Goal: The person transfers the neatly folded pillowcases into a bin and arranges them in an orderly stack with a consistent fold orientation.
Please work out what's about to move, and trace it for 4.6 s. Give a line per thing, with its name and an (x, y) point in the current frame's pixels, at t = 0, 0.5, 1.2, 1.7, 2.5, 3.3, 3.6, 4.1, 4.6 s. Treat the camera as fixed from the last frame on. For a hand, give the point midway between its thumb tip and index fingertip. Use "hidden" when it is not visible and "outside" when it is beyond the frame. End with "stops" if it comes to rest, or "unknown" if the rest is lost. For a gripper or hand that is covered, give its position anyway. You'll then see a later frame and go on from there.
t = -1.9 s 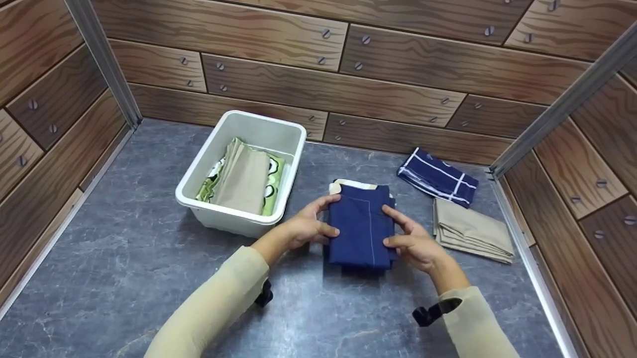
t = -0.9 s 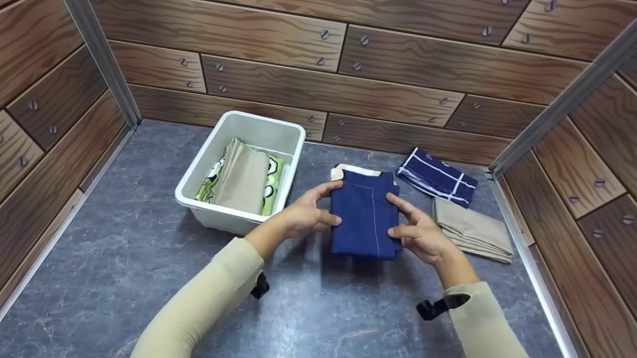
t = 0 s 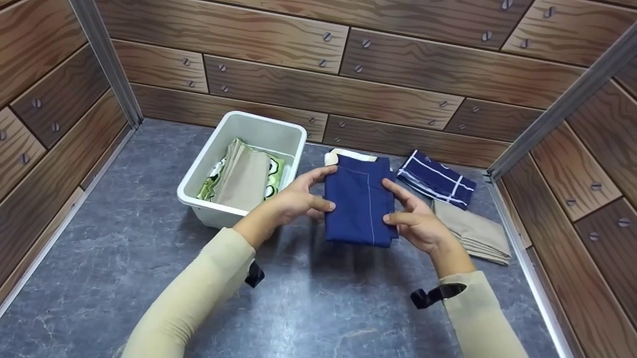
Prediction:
folded solid navy pillowcase with cream trim: (359, 200) (352, 195) (339, 190) (328, 185) (309, 177) (289, 171) (282, 170) (271, 170) (264, 171)
left hand: (344, 194) (337, 190) (323, 185) (313, 179) (295, 173) (279, 167) (273, 166) (263, 166) (256, 168)
right hand: (391, 205) (384, 202) (371, 195) (361, 190) (342, 180) (321, 174) (314, 173) (304, 173) (297, 174)

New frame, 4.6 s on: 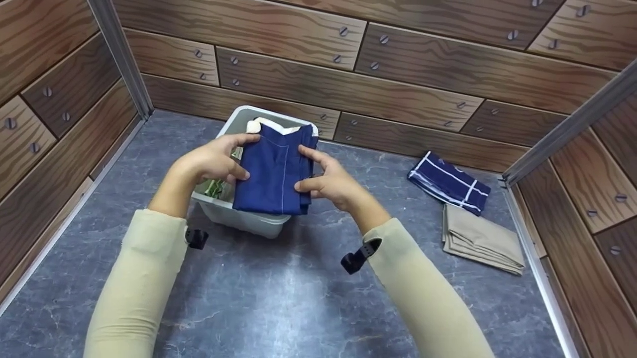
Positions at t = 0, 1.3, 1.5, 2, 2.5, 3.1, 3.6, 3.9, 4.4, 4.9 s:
folded solid navy pillowcase with cream trim: (274, 169) (259, 161) (257, 161) (257, 159) (255, 159) (255, 161) (254, 161) (254, 162) (257, 179) (257, 179)
left hand: (266, 165) (251, 150) (250, 150) (251, 149) (248, 149) (250, 152) (248, 152) (248, 151) (246, 148) (260, 152)
right hand: (308, 173) (293, 166) (291, 167) (290, 166) (287, 165) (290, 165) (288, 165) (288, 164) (285, 162) (307, 162)

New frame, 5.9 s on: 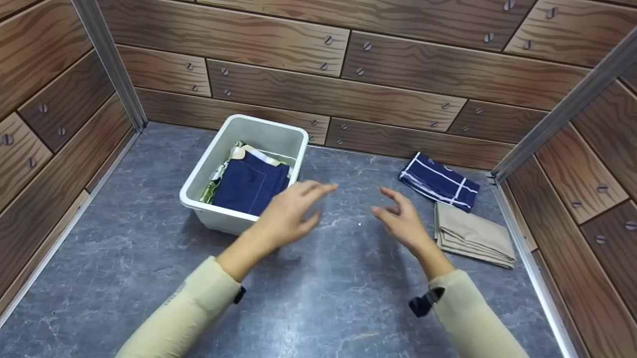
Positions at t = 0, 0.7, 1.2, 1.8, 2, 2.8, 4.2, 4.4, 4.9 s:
folded beige pillowcase: (474, 235) (474, 235) (474, 235) (474, 235) (474, 235) (474, 235) (470, 235) (468, 236) (461, 237)
left hand: (339, 203) (374, 246) (396, 255) (422, 266) (429, 266) (446, 261) (448, 266) (446, 268) (440, 271)
right hand: (385, 204) (427, 230) (439, 231) (453, 240) (456, 242) (465, 244) (461, 248) (462, 247) (455, 249)

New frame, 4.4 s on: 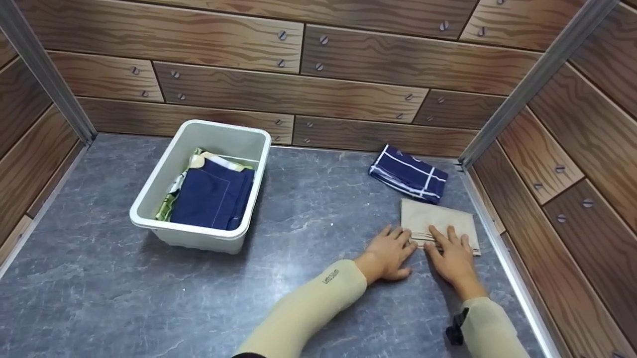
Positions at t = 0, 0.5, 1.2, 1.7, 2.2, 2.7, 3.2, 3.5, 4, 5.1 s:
folded beige pillowcase: (439, 226) (432, 228) (425, 229) (419, 231) (412, 235) (401, 237) (391, 240) (383, 243) (373, 243) (366, 245)
left hand: (421, 259) (415, 263) (407, 266) (403, 270) (397, 273) (384, 264) (374, 247) (370, 243) (368, 246) (359, 243)
right hand: (434, 237) (428, 240) (420, 242) (417, 245) (412, 249) (405, 251) (395, 251) (390, 255) (384, 259) (379, 260)

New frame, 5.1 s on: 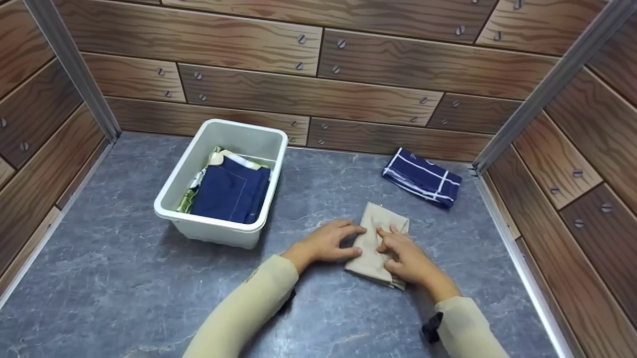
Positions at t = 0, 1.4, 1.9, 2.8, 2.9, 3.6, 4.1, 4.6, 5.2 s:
folded beige pillowcase: (379, 245) (355, 237) (357, 238) (359, 238) (359, 238) (361, 235) (359, 237) (360, 235) (356, 239)
left hand: (371, 243) (343, 216) (331, 213) (334, 215) (335, 215) (335, 214) (335, 214) (337, 211) (342, 212)
right hand: (391, 260) (369, 251) (393, 228) (400, 226) (400, 225) (396, 224) (399, 221) (403, 216) (395, 218)

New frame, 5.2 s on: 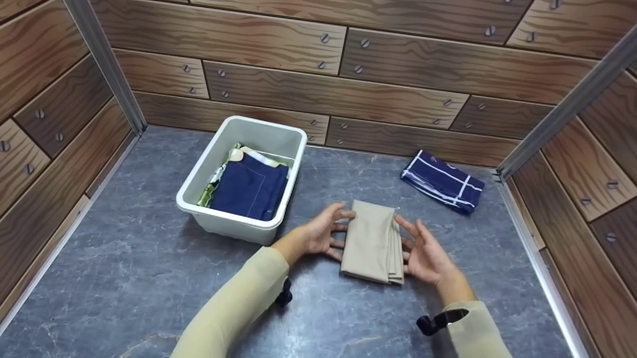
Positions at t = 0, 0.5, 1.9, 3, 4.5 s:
left hand: (359, 213) (357, 214) (357, 216) (365, 229) (365, 243)
right hand: (413, 222) (405, 224) (393, 239) (391, 247) (390, 249)

